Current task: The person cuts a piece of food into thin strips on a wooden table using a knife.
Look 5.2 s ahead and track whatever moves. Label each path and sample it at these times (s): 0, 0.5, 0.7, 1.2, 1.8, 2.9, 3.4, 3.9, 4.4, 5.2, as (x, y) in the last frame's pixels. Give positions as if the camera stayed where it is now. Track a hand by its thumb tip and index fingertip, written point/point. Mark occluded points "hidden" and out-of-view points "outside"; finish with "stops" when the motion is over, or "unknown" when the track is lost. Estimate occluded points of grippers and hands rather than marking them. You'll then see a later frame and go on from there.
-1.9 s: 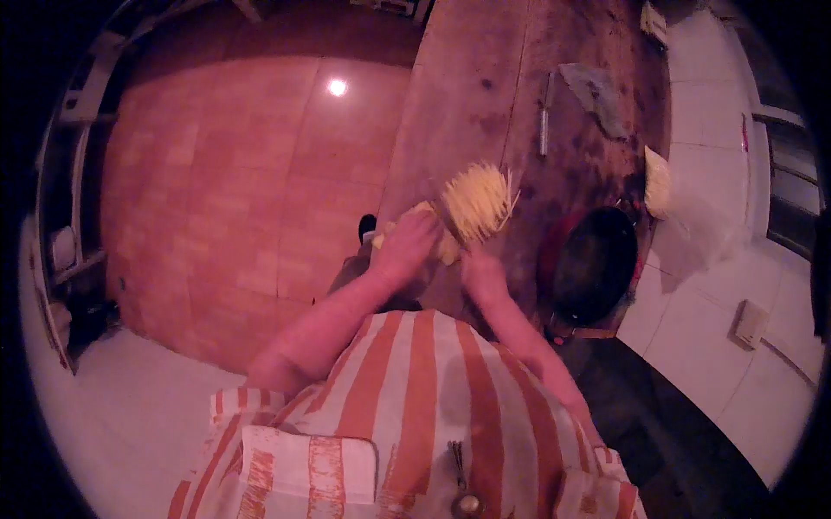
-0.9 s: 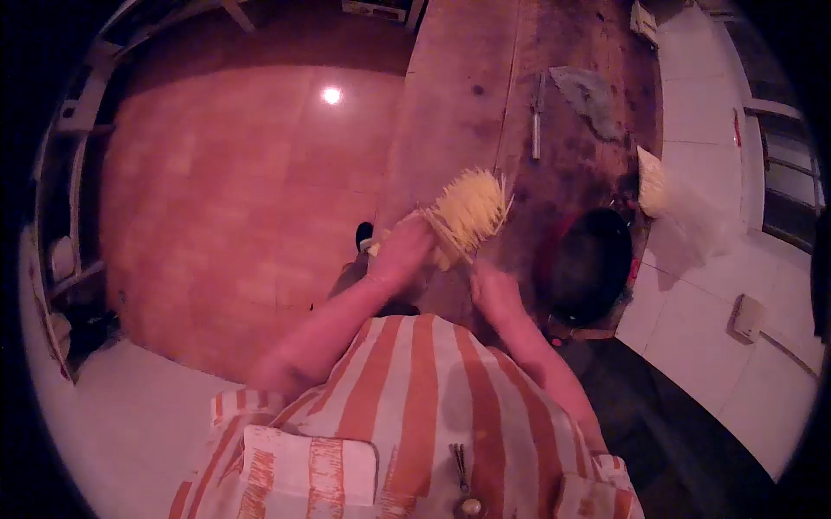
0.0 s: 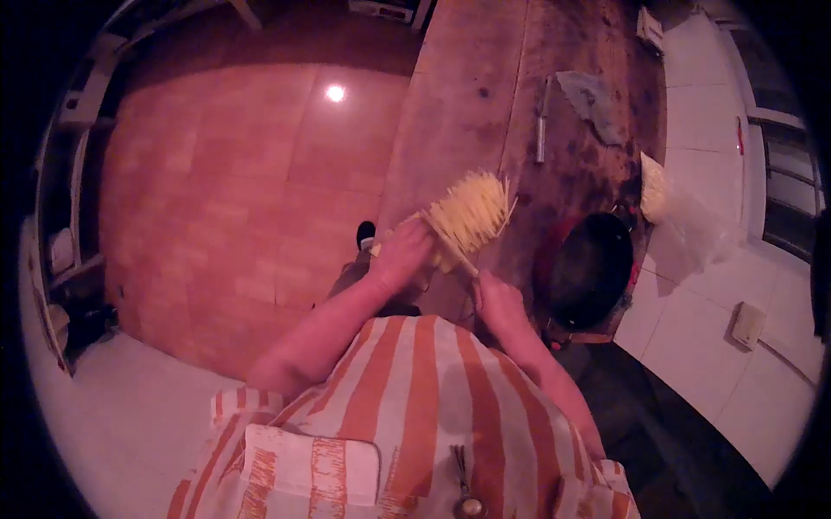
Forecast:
kitchen cleaver: (449, 243) (454, 231) (449, 244) (436, 231) (446, 241) (432, 227) (446, 245) (447, 247) (443, 233) (439, 218)
right hand: (482, 286)/(484, 281) (474, 274)/(480, 268) (480, 287)/(484, 284) (468, 271)/(471, 267) (477, 286)/(479, 282) (465, 272)/(468, 266) (476, 287)/(481, 287) (473, 293)/(478, 290) (466, 275)/(470, 270) (462, 268)/(467, 263)

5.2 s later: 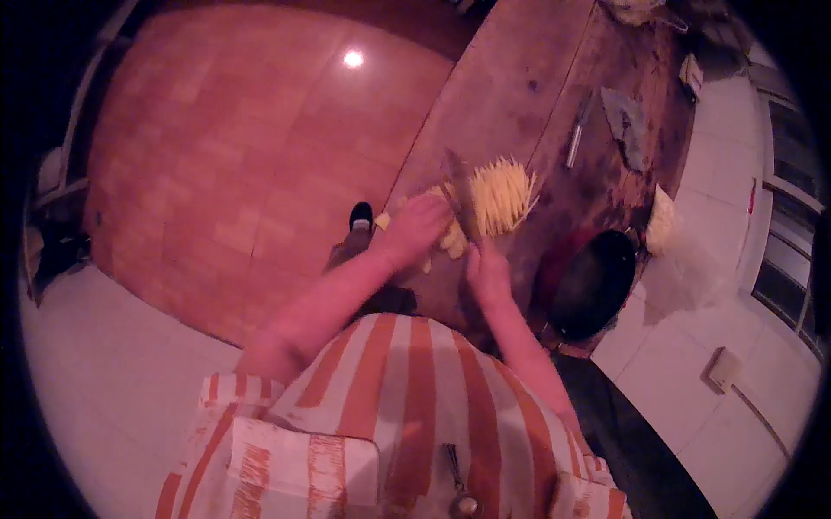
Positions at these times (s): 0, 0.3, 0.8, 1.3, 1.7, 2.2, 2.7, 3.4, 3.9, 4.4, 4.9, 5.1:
kitchen cleaver: (461, 197) (463, 223) (465, 200) (451, 211) (458, 216) (445, 202) (457, 224) (453, 217) stops
left hand: (439, 234)/(451, 216) (439, 232)/(447, 218) (438, 231)/(451, 215) (439, 231)/(447, 217) (443, 235)/(452, 222) (439, 233)/(446, 222) (438, 231)/(445, 220) (438, 233)/(446, 222) (427, 229)/(430, 216) (385, 240)/(401, 223) (406, 231)/(412, 224) (408, 228)/(417, 220)
right hand: (473, 254)/(480, 250) (484, 276)/(491, 272) (478, 255)/(483, 246) (475, 262)/(482, 261) (481, 265)/(488, 265) (470, 254)/(477, 250) (481, 274)/(488, 271) (472, 268)/(481, 264) stops

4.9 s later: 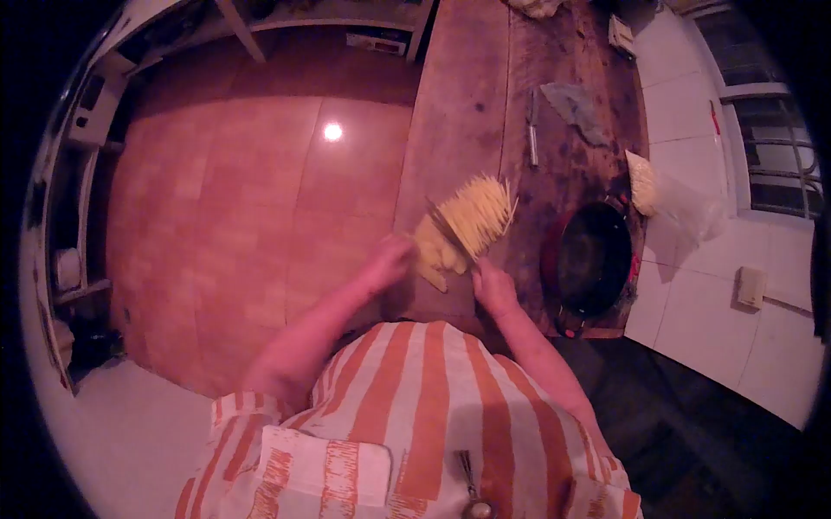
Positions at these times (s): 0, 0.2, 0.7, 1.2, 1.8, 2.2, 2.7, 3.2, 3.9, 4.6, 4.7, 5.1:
left hand: (411, 260)/(415, 252) (412, 257)/(418, 248) (396, 270)/(388, 259) (422, 264)/(422, 261) (419, 270)/(424, 256) (419, 261)/(420, 251) (436, 267)/(451, 248) (432, 268)/(443, 253) (436, 263)/(445, 248) (436, 260)/(442, 248) (434, 261)/(441, 250) (432, 266)/(444, 249)

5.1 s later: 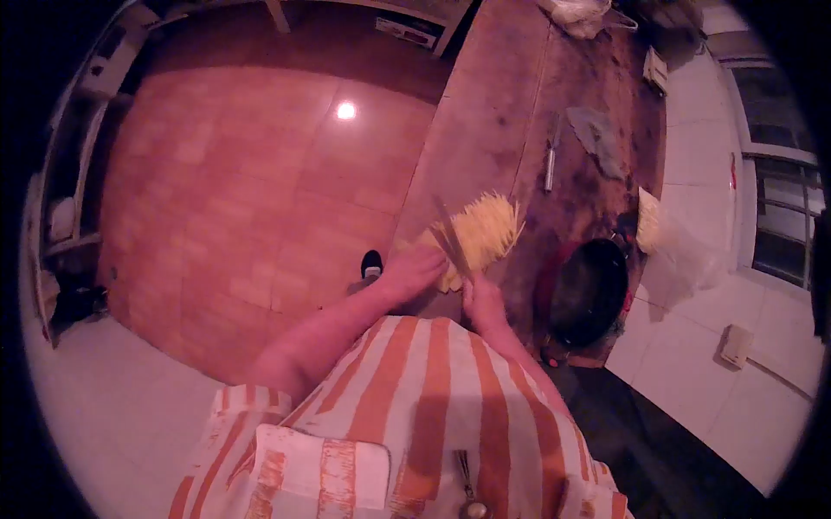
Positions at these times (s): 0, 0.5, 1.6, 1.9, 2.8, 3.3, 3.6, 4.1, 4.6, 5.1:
kitchen cleaver: (451, 237) (449, 259) (438, 247) (443, 252) (443, 258) (442, 256) (446, 248) (438, 252) (442, 254) (446, 261)
right hand: (467, 283)/(471, 277) (472, 299)/(478, 295) (467, 290)/(472, 285) (474, 296)/(478, 292) (470, 296)/(474, 294) (474, 298)/(478, 293) (467, 292)/(473, 289) (467, 294)/(472, 293) stops

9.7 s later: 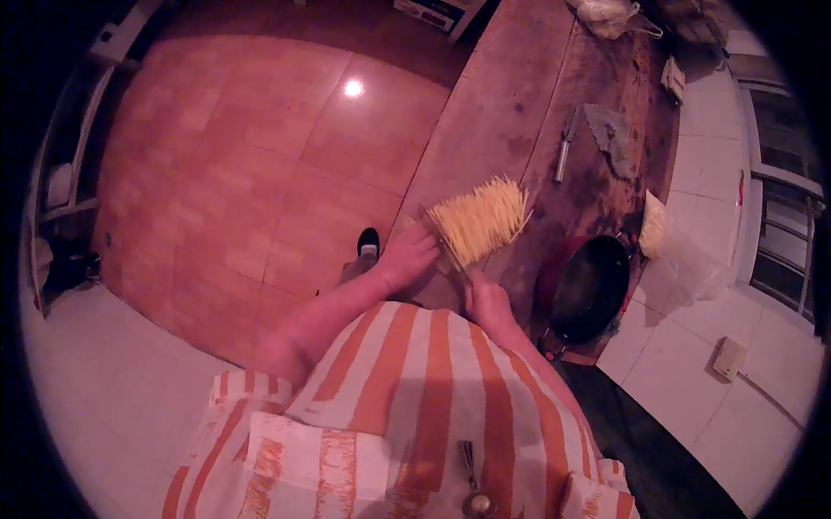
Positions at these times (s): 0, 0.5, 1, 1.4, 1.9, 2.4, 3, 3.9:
kitchen cleaver: (444, 240) (440, 234) (446, 245) (433, 227) (440, 238) (442, 223) (445, 242) (436, 243)
right hand: (470, 286)/(476, 282) (466, 278)/(473, 273) (468, 283)/(474, 281) (460, 273)/(465, 270) (467, 282)/(472, 279) (458, 271)/(464, 269) (471, 286)/(478, 284) (464, 283)/(471, 280)

